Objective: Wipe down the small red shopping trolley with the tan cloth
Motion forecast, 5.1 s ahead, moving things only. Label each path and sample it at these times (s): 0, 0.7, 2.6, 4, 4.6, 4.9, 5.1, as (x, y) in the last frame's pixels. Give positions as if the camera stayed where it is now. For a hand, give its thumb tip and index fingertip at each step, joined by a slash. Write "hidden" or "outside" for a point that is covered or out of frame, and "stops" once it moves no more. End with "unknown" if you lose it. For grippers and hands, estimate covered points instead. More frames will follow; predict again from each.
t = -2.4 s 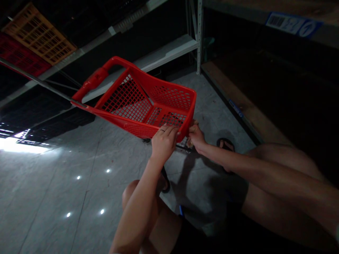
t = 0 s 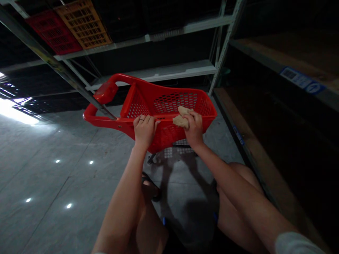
small red shopping trolley: (159, 111) (156, 113) (155, 115) (149, 113) stops
tan cloth: (183, 118) (211, 113) (210, 124) (210, 103) (194, 109) (198, 119) (195, 136)
left hand: (158, 120)/(156, 122) (162, 121)/(160, 122) stops
right hand: (184, 122)/(181, 117) (212, 114)/(213, 114) (208, 116)/(209, 114) (205, 115)/(208, 111) (195, 118)/(192, 111) (195, 130)/(192, 122) (199, 136)/(196, 133)

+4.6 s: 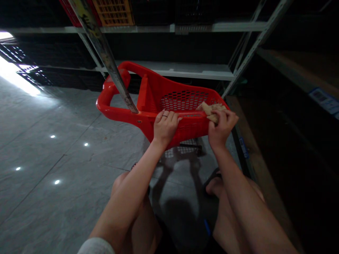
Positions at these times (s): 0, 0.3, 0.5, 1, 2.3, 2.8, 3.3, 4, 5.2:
small red shopping trolley: (167, 106) (167, 106) (166, 107) (166, 106) (166, 106) (168, 107) (169, 107) (168, 118) (179, 132)
tan cloth: (213, 111) (213, 123) (204, 139) (220, 125) (207, 113) (188, 137) (194, 120) (188, 125) (201, 134)
left hand: (181, 118)/(178, 118) (180, 118)/(177, 118) (180, 118)/(177, 118) (180, 117)/(177, 118) (180, 117)/(176, 118) (179, 118)/(175, 119) (179, 119)/(176, 119) (161, 141)/(174, 132) (143, 129)/(132, 141)
right hand: (212, 122)/(210, 113) (206, 133)/(205, 125) (208, 140)/(205, 137) (214, 135)/(214, 129) (201, 124)/(203, 116) (188, 143)/(184, 138) (195, 126)/(194, 120) (186, 134)/(182, 126) (195, 142)/(200, 132)

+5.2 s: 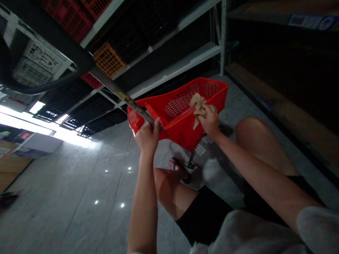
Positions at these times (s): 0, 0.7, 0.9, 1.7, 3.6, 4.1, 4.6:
small red shopping trolley: (177, 111) (181, 109) (181, 108) (184, 112) (180, 112) (179, 115) (180, 119)
tan cloth: (198, 108) (195, 138) (192, 110) (194, 108) hidden (217, 113) (223, 107)
left hand: (157, 119)/(155, 129) (161, 115)/(159, 124) (164, 116)/(162, 125) (182, 115)/(179, 119) (195, 124)/(195, 134) (198, 117)/(198, 125) (164, 115)/(167, 119)
right hand: (198, 116)/(197, 107) (193, 143)/(193, 139) (197, 114)/(195, 106) (196, 110)/(191, 102) unknown

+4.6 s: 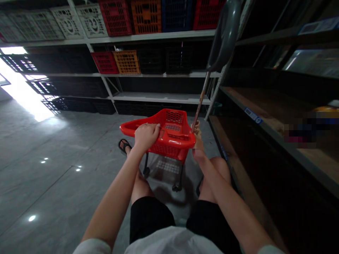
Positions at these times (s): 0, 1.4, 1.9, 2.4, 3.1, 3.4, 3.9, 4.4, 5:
tan cloth: (197, 138) (204, 119) (190, 133) (160, 132) (206, 124) (198, 125) (191, 129) (201, 137) (205, 130)
left hand: (157, 124)/(157, 129) (180, 129)/(177, 131) (165, 130)/(164, 133) (155, 135)/(153, 142) (179, 137)/(175, 141) (173, 143)/(172, 151) (183, 139)/(183, 145) (193, 136)/(193, 140) (168, 133)/(168, 137)
right hand: (192, 130)/(189, 125) (208, 121)/(206, 120) (190, 127)/(183, 123) (161, 133)/(155, 133) (208, 123)/(203, 121) (202, 135)/(195, 131) (198, 122)/(192, 121) (203, 144)/(195, 137) (207, 128)/(204, 124)

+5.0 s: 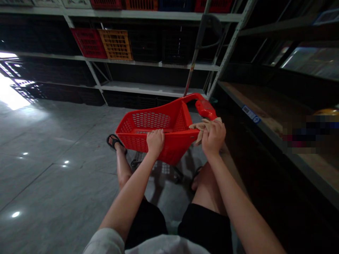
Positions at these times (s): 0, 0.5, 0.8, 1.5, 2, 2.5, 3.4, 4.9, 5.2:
small red shopping trolley: (162, 129) (163, 128) (164, 130) (166, 126) (166, 115) (164, 113) (167, 115) stops
tan cloth: (203, 128) (183, 133) (205, 131) (182, 132) (183, 126) (190, 115) (193, 119) (184, 128) (178, 137)
left hand: (162, 130)/(161, 134) (168, 134)/(167, 136) (170, 134)/(168, 137) (168, 130)/(167, 134) (168, 117)/(166, 121) (161, 117)/(161, 116) (156, 120)/(156, 124) (159, 121)/(157, 126) (159, 122)/(157, 126)
right hand: (206, 127)/(203, 122) (173, 137)/(171, 131) (210, 132)/(207, 123) (191, 141)/(186, 139) (186, 130)/(181, 127) (193, 119)/(193, 111) (200, 117)/(198, 111) (188, 129)/(183, 127) (183, 140)/(178, 139)

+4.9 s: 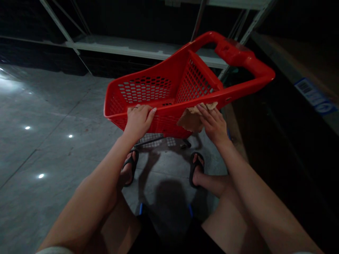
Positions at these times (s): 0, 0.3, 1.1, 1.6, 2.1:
tan cloth: (194, 118) (183, 129) (190, 130) (178, 111) (200, 102)
left hand: (155, 109)/(153, 114) (155, 109)/(152, 114) (155, 110)/(152, 112) (153, 117)/(151, 118) (151, 121)/(145, 129)
right hand: (200, 121)/(193, 117) (190, 134)/(183, 130) (195, 127)/(192, 125) (173, 115)/(167, 108) (211, 100)/(208, 96)

